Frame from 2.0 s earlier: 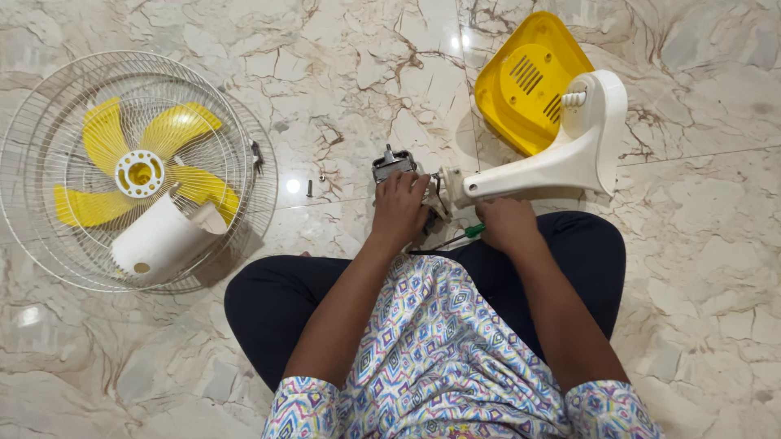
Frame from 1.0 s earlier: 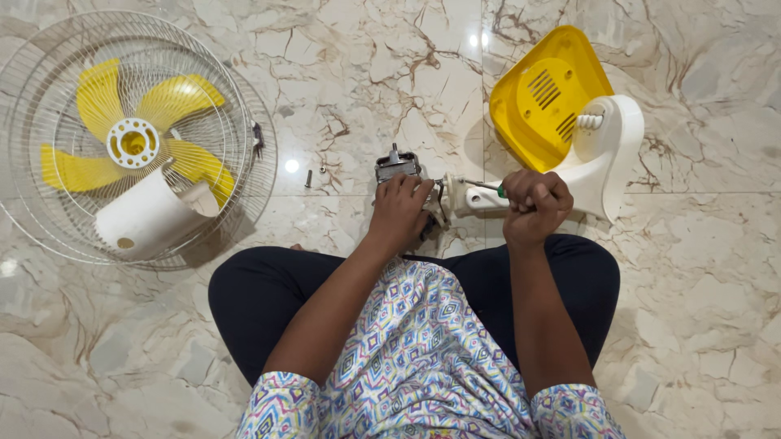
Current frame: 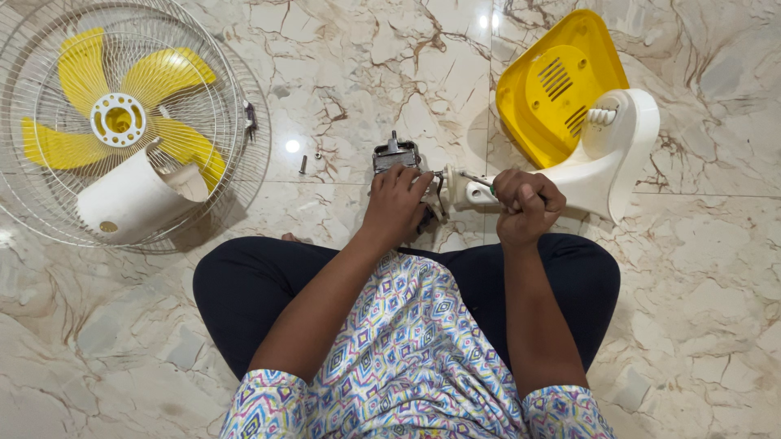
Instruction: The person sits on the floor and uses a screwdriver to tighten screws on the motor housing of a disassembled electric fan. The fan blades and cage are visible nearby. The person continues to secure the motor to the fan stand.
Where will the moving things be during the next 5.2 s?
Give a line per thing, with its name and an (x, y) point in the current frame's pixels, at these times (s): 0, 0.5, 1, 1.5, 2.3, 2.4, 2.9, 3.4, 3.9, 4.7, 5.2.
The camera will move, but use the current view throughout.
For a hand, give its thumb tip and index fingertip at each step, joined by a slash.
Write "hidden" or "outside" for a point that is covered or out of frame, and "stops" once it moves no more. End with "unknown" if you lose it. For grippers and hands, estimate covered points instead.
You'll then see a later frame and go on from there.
green-handled screwdriver: (492, 187) (490, 186) (488, 186) (483, 184) (491, 199) (487, 201) (487, 183) (488, 177) (482, 176) (486, 180) (506, 166)
right hand: (527, 185)/(521, 204) (526, 188)/(520, 207) (519, 190)/(517, 208) (516, 190)/(509, 209) (482, 191)/(481, 196) (472, 196)/(476, 204) (490, 181)/(515, 172) (482, 179)/(512, 166) (494, 180)/(491, 165) (498, 193)/(494, 187) (519, 182)/(524, 177)

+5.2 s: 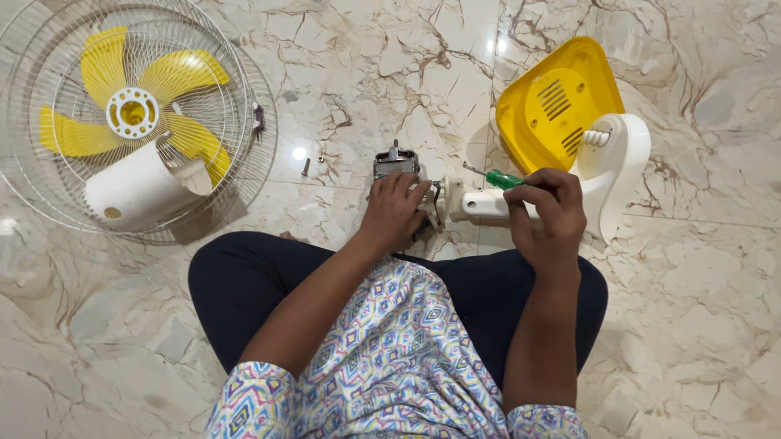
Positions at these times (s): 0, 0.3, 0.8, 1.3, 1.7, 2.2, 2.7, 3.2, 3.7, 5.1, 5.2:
green-handled screwdriver: (499, 179) (505, 172) (511, 183) (515, 182) (507, 183) (501, 184) (499, 185) (498, 187) (497, 187) (489, 193) (489, 193)
left hand: (422, 215)/(427, 185) (427, 203)/(424, 180) (449, 193)/(442, 170) (417, 215)/(423, 188) (419, 216)/(417, 182) (423, 212)/(419, 181) (423, 213)/(420, 182) (424, 212)/(420, 182) (427, 212)/(420, 181) (449, 188)/(449, 181) (449, 189)/(449, 181)
right hand: (511, 196)/(515, 190) (516, 190)/(526, 187) (529, 190)/(549, 187) (526, 192)/(541, 186) (519, 195)/(531, 189) (516, 197)/(526, 193) (513, 200)/(521, 194) (512, 202)/(518, 197) (513, 203)/(518, 198) (502, 207)/(509, 202) (502, 208)/(509, 202)

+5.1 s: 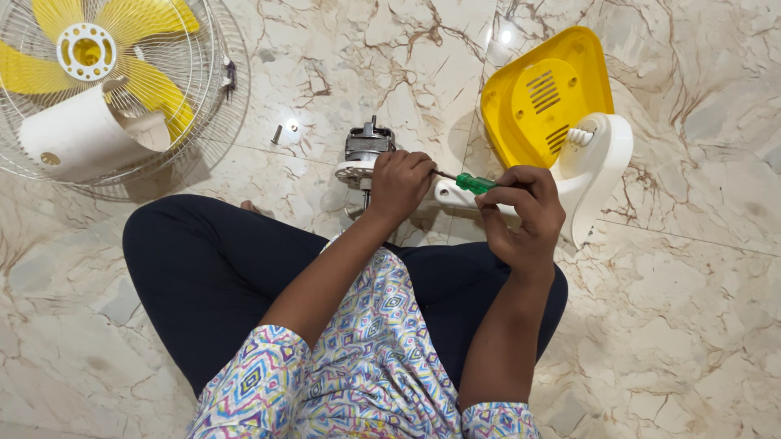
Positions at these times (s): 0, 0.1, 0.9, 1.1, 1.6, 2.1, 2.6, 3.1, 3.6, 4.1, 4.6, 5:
green-handled screwdriver: (470, 183) (470, 183) (471, 182) (470, 181) (467, 181) (468, 182) (467, 182) (475, 181) (496, 173) (496, 173) (493, 177) (479, 183)
right hand: (481, 199)/(488, 194) (481, 200)/(488, 195) (484, 200)/(489, 193) (481, 201)/(487, 193) (480, 200)/(485, 193) (482, 200)/(487, 193) (480, 200)/(486, 193) (490, 197)/(502, 194) (507, 190)/(521, 189) (506, 190)/(519, 189) (504, 193)/(516, 191) (492, 199)/(504, 197)

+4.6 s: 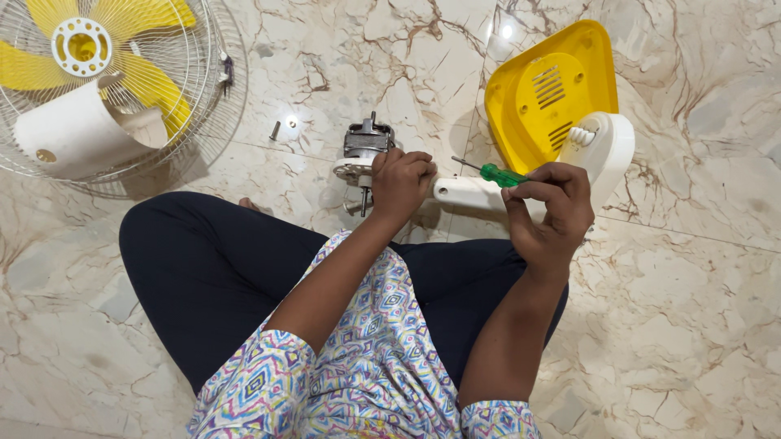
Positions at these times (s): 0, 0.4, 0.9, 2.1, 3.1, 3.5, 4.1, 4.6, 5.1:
green-handled screwdriver: (495, 174) (482, 180) (475, 185) (462, 189) (424, 205) (432, 218) (423, 227) (413, 225) (421, 232)
left hand: (433, 172)/(431, 172) (434, 180)/(434, 164) (396, 202)/(404, 169) (413, 193)/(421, 169) (411, 197)/(419, 170) (413, 199)/(422, 172) (422, 218)/(433, 205) (421, 217)/(432, 201) (425, 226)/(430, 208)
right hand: (506, 191)/(519, 189) (495, 197)/(507, 195) (489, 201)/(492, 195) (478, 212)/(476, 204) (412, 244)/(412, 234) (426, 248)/(425, 244) (404, 240)/(432, 244) (403, 251)/(413, 236) (396, 246)/(424, 236)

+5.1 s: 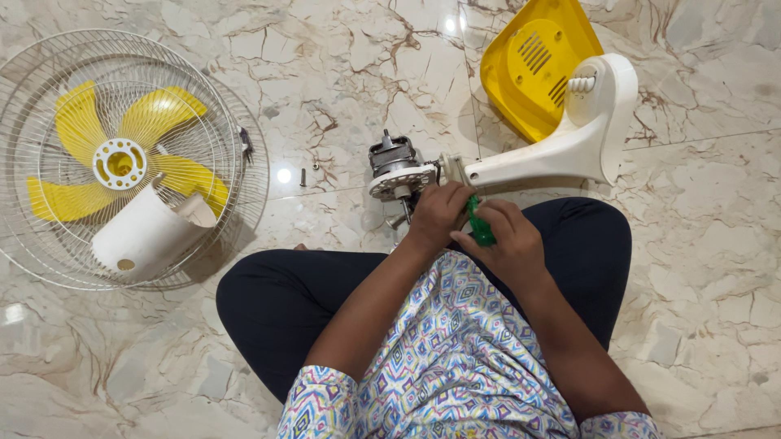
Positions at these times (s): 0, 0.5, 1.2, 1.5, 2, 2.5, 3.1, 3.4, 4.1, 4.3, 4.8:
green-handled screwdriver: (476, 211) (466, 201) (473, 208) (470, 203) (474, 207) (482, 213) (478, 202) (485, 213) (487, 162) (474, 170) (490, 144)
left hand: (472, 208)/(472, 189) (476, 205)/(472, 181) (470, 212)/(474, 190) (468, 208)/(472, 182) (469, 212)/(472, 185) (474, 213)/(483, 189) (469, 197)/(474, 182) (465, 203)/(474, 181) (440, 180)/(424, 149) (441, 182)/(430, 151) (448, 183)/(439, 154)
right hand: (456, 233)/(481, 213) (459, 228)/(467, 210) (467, 244)/(464, 224) (470, 228)/(473, 213) (463, 213)/(486, 216) (463, 231)/(480, 213) (460, 200)/(484, 197) (468, 213)/(470, 199) (544, 153)/(518, 153) (482, 184)/(490, 176) (516, 114)/(508, 136)

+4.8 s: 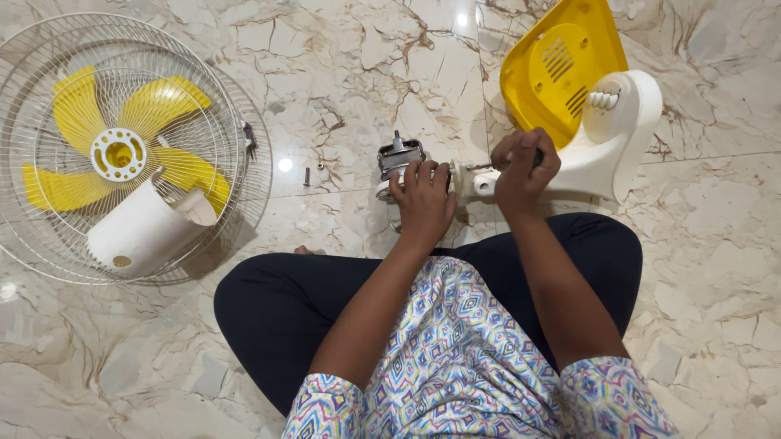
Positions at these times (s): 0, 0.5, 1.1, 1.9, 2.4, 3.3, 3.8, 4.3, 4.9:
green-handled screwdriver: (500, 162) (510, 181) (486, 209) (480, 204) (488, 197) (501, 198) (495, 200) (486, 190) (482, 182)
left hand: (453, 195)/(445, 165) (453, 194)/(445, 165) (479, 209)/(482, 186) (448, 199)/(438, 167) (440, 199)/(435, 172) stops
right hand: (530, 134)/(519, 154) (536, 185)/(540, 176) (472, 217)/(496, 210) (493, 225)/(500, 218) (503, 217)/(505, 211) (503, 208)/(523, 202) (514, 221)/(510, 207) (502, 204)/(505, 195) (486, 199)/(502, 194)

